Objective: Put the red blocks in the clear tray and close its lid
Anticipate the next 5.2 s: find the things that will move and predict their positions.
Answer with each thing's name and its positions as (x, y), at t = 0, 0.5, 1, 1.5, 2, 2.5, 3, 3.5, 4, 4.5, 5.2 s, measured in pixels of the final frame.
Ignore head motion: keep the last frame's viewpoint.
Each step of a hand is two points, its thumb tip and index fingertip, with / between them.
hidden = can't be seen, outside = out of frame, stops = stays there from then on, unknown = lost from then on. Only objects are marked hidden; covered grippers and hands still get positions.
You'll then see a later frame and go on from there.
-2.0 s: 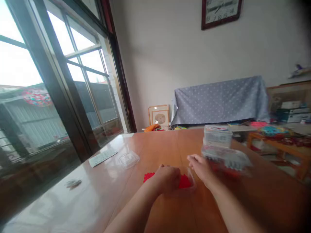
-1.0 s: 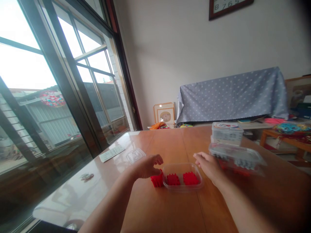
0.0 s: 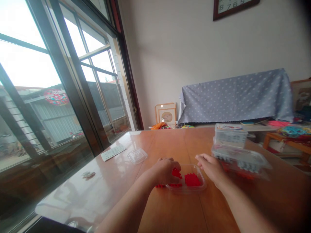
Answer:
red gear-shaped block: (175, 172) (175, 179) (175, 179) (175, 179) (175, 179) (175, 179) (175, 179) (175, 179) hidden hidden hidden
red gear-shaped block: hidden hidden (159, 173) (158, 167) (188, 173) (192, 177) stops
red gear-shaped block: hidden hidden hidden hidden hidden hidden (159, 175) (156, 172) (175, 173) (175, 178) (175, 178)
left hand: (180, 183)/(181, 173) (175, 178)/(180, 177) (156, 178)/(160, 166) (156, 174)/(159, 164) (190, 183)/(189, 172) (183, 174)/(186, 171) (156, 182)/(160, 168) (157, 181)/(160, 168) (179, 187)/(180, 173) (171, 178)/(180, 177) (163, 174)/(170, 170)

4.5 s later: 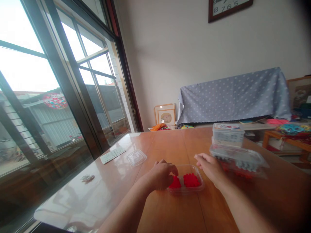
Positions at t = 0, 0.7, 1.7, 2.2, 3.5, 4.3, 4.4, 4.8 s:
red gear-shaped block: hidden hidden (176, 172) (190, 177) stops
red gear-shaped block: hidden hidden hidden (156, 176) (169, 172) (172, 178) stops
red gear-shaped block: hidden hidden hidden hidden hidden (158, 179) (158, 178) (155, 167)
left hand: (170, 179)/(179, 178) (161, 176)/(169, 172) (175, 180)/(176, 170) (190, 179)/(189, 170) (171, 181)/(171, 169) (156, 188)/(159, 174) (157, 192)/(159, 176) (156, 175)/(155, 166)

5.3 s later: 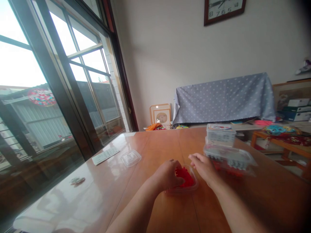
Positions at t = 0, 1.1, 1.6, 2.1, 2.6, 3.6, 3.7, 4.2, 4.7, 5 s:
red gear-shaped block: hidden (154, 179) (163, 171) (167, 176) stops
red gear-shaped block: hidden hidden hidden hidden (153, 186) (153, 169) (159, 168) (184, 172) stops
left hand: (182, 183)/(181, 171) (154, 189)/(157, 176) (164, 179)/(165, 168) (169, 187)/(170, 175) (152, 179)/(158, 172) (154, 175)/(154, 170) (159, 174)/(160, 170) (188, 183)/(183, 172) (169, 172)/(168, 169) (160, 174)/(158, 173)
right hand: (191, 155)/(190, 162) (190, 156)/(191, 164) (190, 156)/(190, 163) (190, 156)/(190, 163) (190, 156)/(191, 163) (190, 156)/(191, 163) (190, 156)/(190, 163) (191, 155)/(190, 163) (190, 159)/(191, 166) (188, 165)/(187, 166)

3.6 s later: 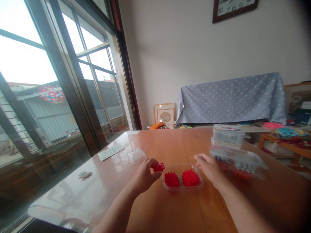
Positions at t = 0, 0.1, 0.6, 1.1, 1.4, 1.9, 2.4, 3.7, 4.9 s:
red gear-shaped block: (158, 167) (164, 166) (189, 171) (187, 171) (187, 171) (187, 171) (187, 171) (187, 171) hidden
clear plastic lid: (135, 155) (135, 155) (135, 155) (135, 155) (135, 155) (135, 155) (134, 156) (161, 149) (174, 167)
left hand: (159, 173)/(159, 168) (165, 172)/(166, 168) (194, 182)/(189, 171) (175, 171)/(174, 167) (165, 172)/(164, 171) (157, 167)/(158, 169) (137, 165)/(138, 165) (145, 154)/(147, 157) (158, 165)/(157, 173)
right hand: (196, 156)/(196, 163) (196, 155)/(196, 163) (197, 155)/(196, 162) (196, 159)/(197, 165) (194, 165)/(193, 165) (192, 163)/(191, 165) (193, 161)/(192, 165) (198, 154)/(196, 156) (189, 162)/(189, 160)

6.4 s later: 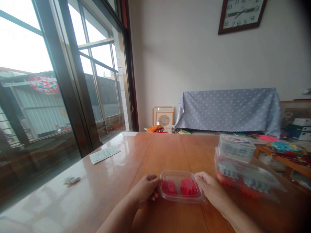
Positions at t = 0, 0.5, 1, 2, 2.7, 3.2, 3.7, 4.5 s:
clear plastic tray: (181, 189) (181, 188) (180, 188) (179, 189) (189, 176) (193, 170) (193, 170) (195, 161)
clear plastic lid: (181, 184) (181, 183) (179, 182) (179, 183) (188, 171) (193, 166) (193, 166) (195, 157)
left hand: (163, 180)/(160, 187) (163, 180)/(160, 186) (164, 179)/(159, 186) (163, 183)/(159, 187) (175, 169)/(171, 173) (180, 163)/(179, 169) (180, 166)/(176, 170) (183, 157)/(179, 160)
right hand: (196, 176)/(194, 181) (195, 176)/(193, 180) (196, 175)/(195, 178) (200, 183)/(199, 185) (214, 178)/(214, 180) (201, 181)/(204, 190) (197, 185)/(202, 195) (197, 190)/(201, 197)

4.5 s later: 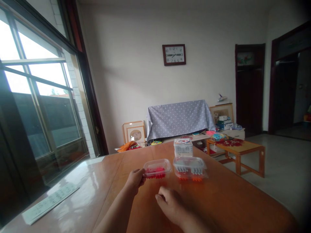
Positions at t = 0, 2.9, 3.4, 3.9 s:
clear plastic tray: (157, 170) (160, 182) stops
clear plastic lid: (157, 166) (160, 176) stops

